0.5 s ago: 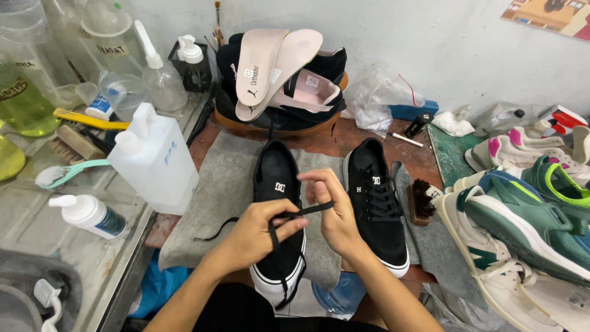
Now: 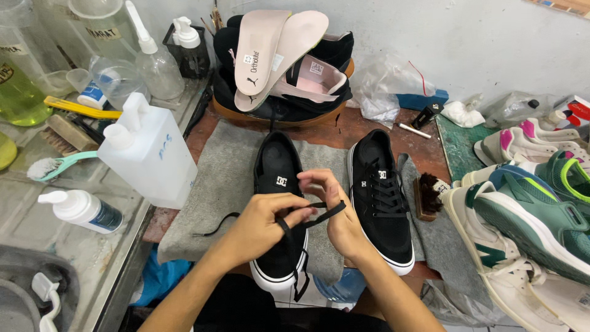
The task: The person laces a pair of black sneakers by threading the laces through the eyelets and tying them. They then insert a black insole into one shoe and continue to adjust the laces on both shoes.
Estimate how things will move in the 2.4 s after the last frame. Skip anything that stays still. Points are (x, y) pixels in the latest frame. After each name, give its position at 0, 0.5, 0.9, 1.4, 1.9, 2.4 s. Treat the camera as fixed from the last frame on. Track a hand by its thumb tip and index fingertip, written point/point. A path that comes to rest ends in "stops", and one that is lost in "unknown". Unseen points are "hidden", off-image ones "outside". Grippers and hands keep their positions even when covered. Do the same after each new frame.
black shoelace: (297, 226) (291, 232) (291, 236) stops
left hand: (309, 211)/(317, 211) (292, 216)/(293, 209) (285, 220)/(287, 218) (283, 222)/(288, 222) (273, 224)/(278, 218) (280, 224)/(285, 224)
right hand: (331, 185)/(299, 180) (310, 224)/(309, 220) (303, 225)/(305, 222) (298, 226)/(298, 222) (302, 236)/(287, 217) (303, 241)/(292, 221)

